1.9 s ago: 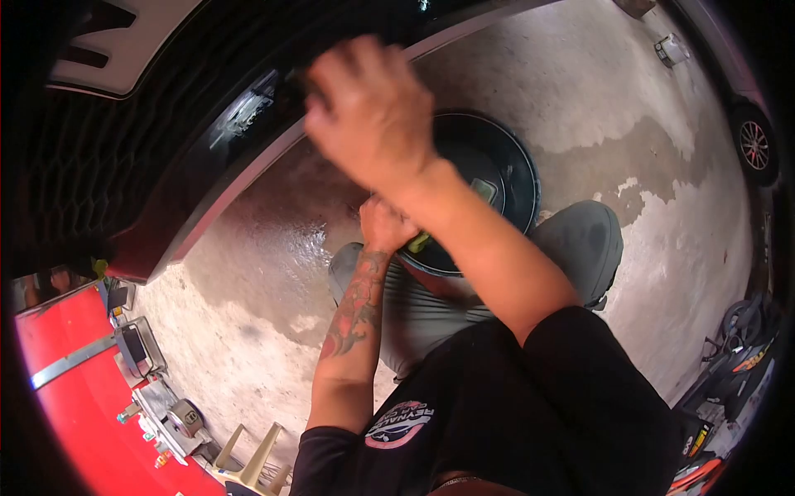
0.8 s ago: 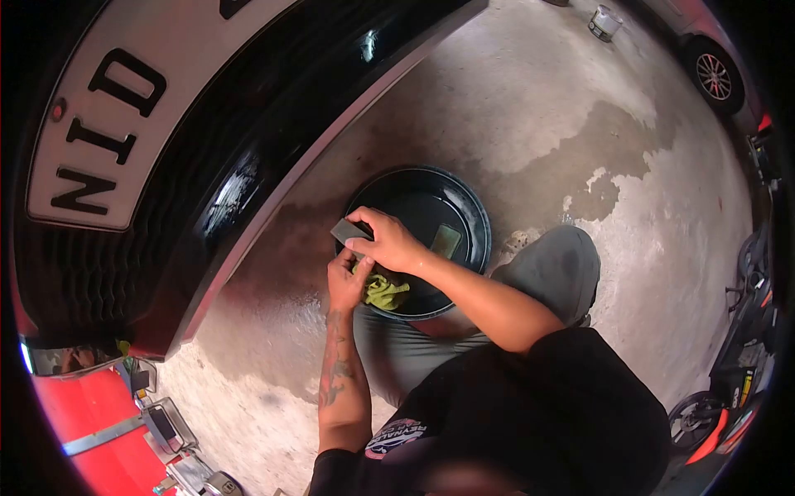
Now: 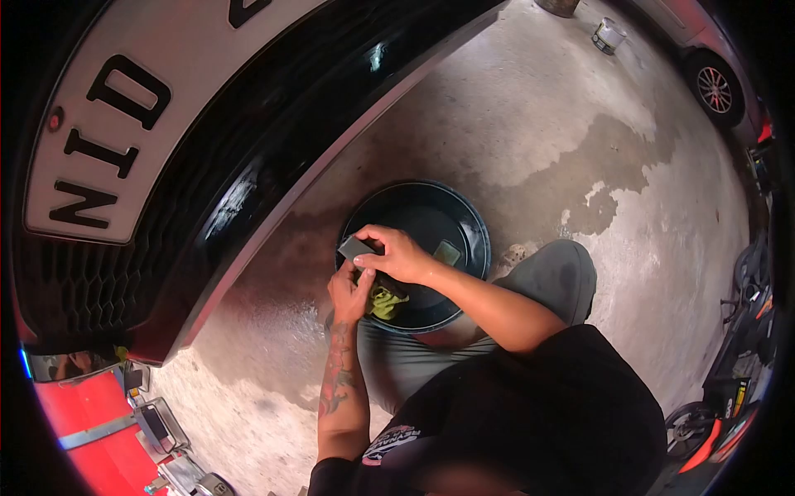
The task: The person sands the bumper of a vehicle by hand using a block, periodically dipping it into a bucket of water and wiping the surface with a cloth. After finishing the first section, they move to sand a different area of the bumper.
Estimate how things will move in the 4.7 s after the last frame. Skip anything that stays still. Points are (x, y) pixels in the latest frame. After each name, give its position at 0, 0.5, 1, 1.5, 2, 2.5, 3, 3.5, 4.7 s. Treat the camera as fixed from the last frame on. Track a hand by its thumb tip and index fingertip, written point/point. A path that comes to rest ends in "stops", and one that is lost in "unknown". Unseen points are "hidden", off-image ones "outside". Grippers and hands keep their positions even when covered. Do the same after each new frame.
dark sanding block wrapped in grey sandpaper: (356, 249) (345, 134) (336, 107) (353, 128) (379, 71) (395, 88) (421, 46) (435, 47) (449, 120)
right hand: (358, 261)/(355, 241) (347, 135)/(348, 111) (339, 118)/(337, 98) (350, 137)/(352, 119) (377, 83)/(379, 64) (391, 92)/(391, 72) (415, 58)/(418, 41) (427, 53)/(432, 36) (433, 120)/(438, 99)

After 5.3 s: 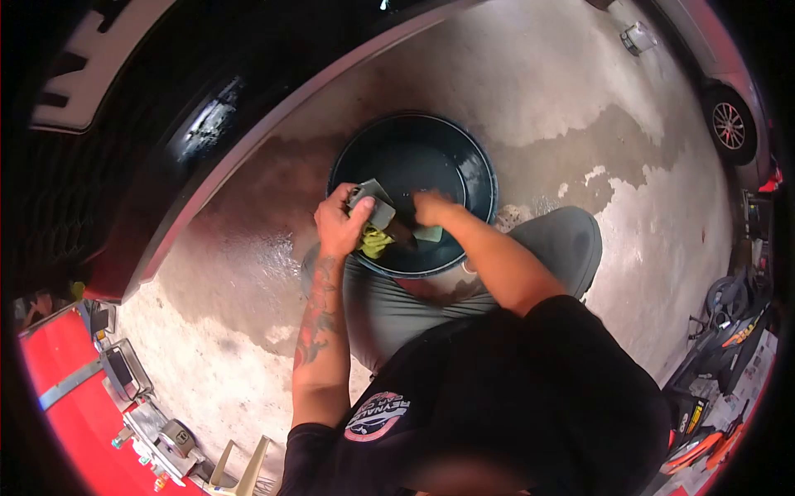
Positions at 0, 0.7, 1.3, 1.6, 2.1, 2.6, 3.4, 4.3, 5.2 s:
green rectangular sponge pad: (427, 231) (429, 183) outside (358, 12) (285, 181) (349, 177) (416, 177) (420, 173) (421, 169)
left hand: (370, 199)/(361, 191) (374, 203)/(361, 193) (378, 204)/(363, 193) (380, 207)/(364, 194) (381, 203)/(365, 196) (377, 205)/(361, 195) (378, 207)/(359, 200) (389, 209)/(361, 186) (385, 209)/(355, 189)
right hand: (413, 214)/(412, 197) (434, 184)/(428, 170) outside (362, 51)/(346, 12) (318, 194)/(290, 173) (433, 191)/(401, 172) (434, 195)/(428, 190) (436, 202)/(423, 182) (433, 203)/(421, 182)

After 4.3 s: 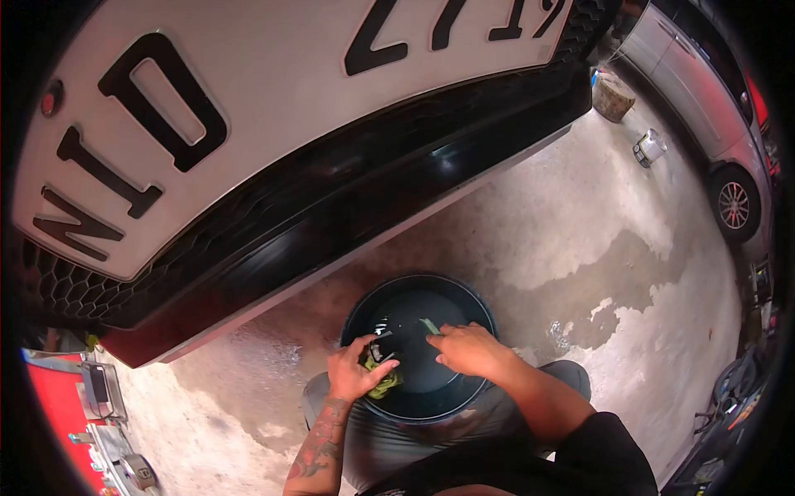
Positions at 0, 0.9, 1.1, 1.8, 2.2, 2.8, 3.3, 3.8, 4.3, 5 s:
dark sanding block wrapped in grey sandpaper: (379, 351) (378, 350) (381, 350) (386, 357) (385, 356) (386, 357) (388, 359) (388, 363) stops
left hand: (397, 363)/(375, 338) (394, 363)/(369, 340) (394, 364)/(368, 340) (387, 359)/(370, 339) (386, 360)/(369, 341) (387, 360)/(368, 343) (383, 359)/(369, 344) stops
right hand: (441, 360)/(432, 340) (438, 361)/(430, 339) (438, 362)/(430, 340) (437, 362)/(428, 339) (440, 367)/(430, 342) (455, 367)/(445, 339) (458, 367)/(448, 339) (454, 368)/(444, 342) (450, 368)/(440, 344) (447, 366)/(437, 342)

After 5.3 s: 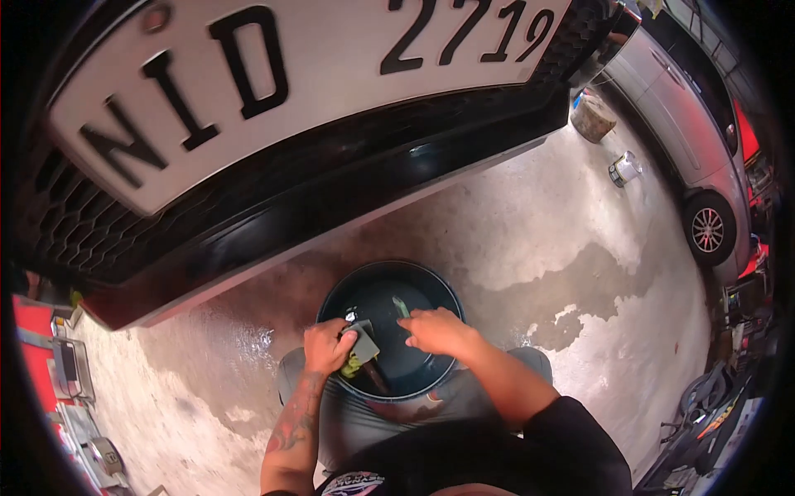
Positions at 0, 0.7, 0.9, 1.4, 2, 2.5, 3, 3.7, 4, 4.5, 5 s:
dark sanding block wrapped in grey sandpaper: (361, 346) (371, 339) (369, 336) (363, 331) (365, 331) (388, 285) (428, 203) (429, 186) (435, 173) (419, 204) (433, 170)
green rectangular sponge pad: (401, 309) (410, 318) (409, 321) (419, 338) stops
left hand: (357, 332)/(348, 328) (375, 338)/(353, 331) (374, 337)/(353, 326) (360, 327)/(349, 317) (357, 320)/(354, 309) (355, 321)/(354, 307) (355, 324)/(354, 312) stops
right hand: (409, 344)/(403, 326) (409, 339)/(408, 315) (407, 341)/(406, 316) (369, 339)/(371, 316) (370, 323)/(364, 325) (393, 341)/(399, 331) (418, 217)/(437, 193) (420, 200)/(433, 184) (426, 191)/(439, 174) (419, 207)/(431, 190) (427, 186)/(439, 170)

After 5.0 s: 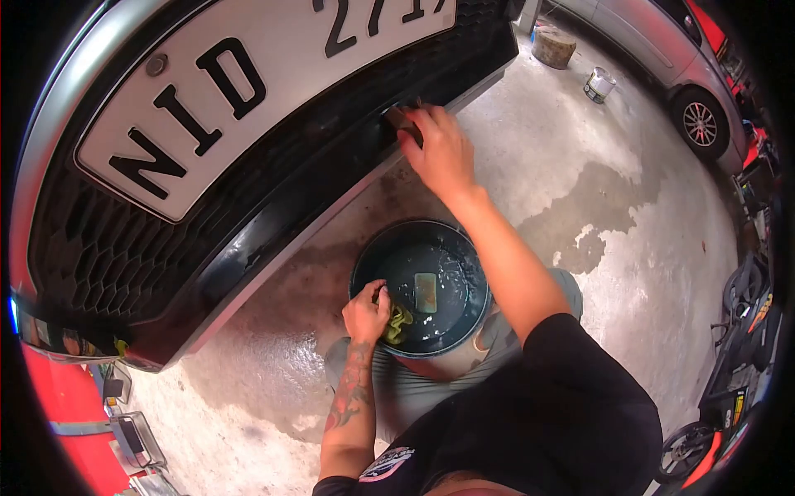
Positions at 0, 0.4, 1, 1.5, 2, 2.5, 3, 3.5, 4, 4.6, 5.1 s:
dark sanding block wrapped in grey sandpaper: (404, 124) (402, 125) (414, 242) hidden hidden hidden hidden hidden hidden hidden hidden
yellow-green cloth: (396, 324) (397, 324) (396, 323) (392, 316) (386, 318) (389, 322) (392, 318) stops
yellow sanding block with grey sandpaper: hidden hidden hidden hidden hidden hidden (428, 270) (401, 294) hidden hidden (404, 276)
right hand: (403, 139)/(408, 123) (404, 141)/(407, 125) (415, 252)/(415, 229) (421, 266)/(419, 253) (429, 316)/(423, 308) (446, 300)/(439, 297) (418, 247)/(420, 255) (407, 293)/(411, 291) (397, 312)/(399, 310) (432, 297)/(434, 293) (403, 280)/(401, 276)

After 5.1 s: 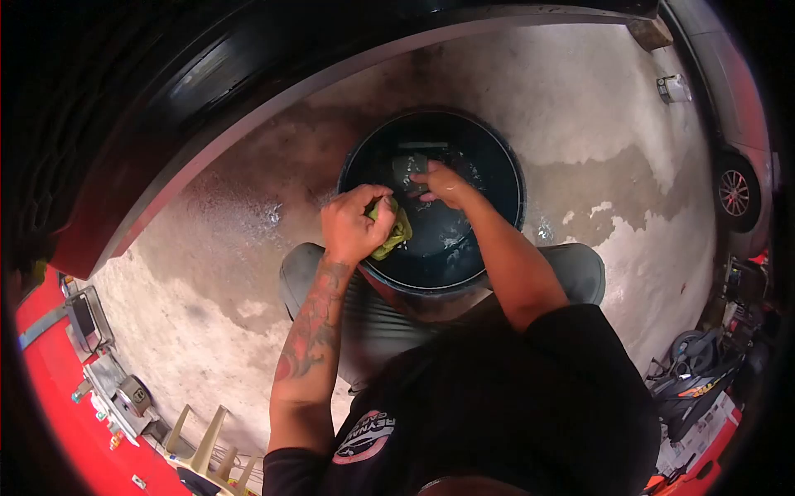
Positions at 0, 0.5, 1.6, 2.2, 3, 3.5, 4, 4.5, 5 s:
yellow sanding block with grey sandpaper: (411, 172) (417, 182) (432, 171) (492, 155) (367, 42) (525, 15) (581, 9) outside (578, 5)
right hand: (409, 178)/(406, 171) (439, 195)/(438, 184) (435, 189)/(435, 145) (494, 151)/(515, 119) (325, 89)/(265, 54) (485, 23)/outside (546, 12)/outside (527, 11)/outside (562, 20)/outside

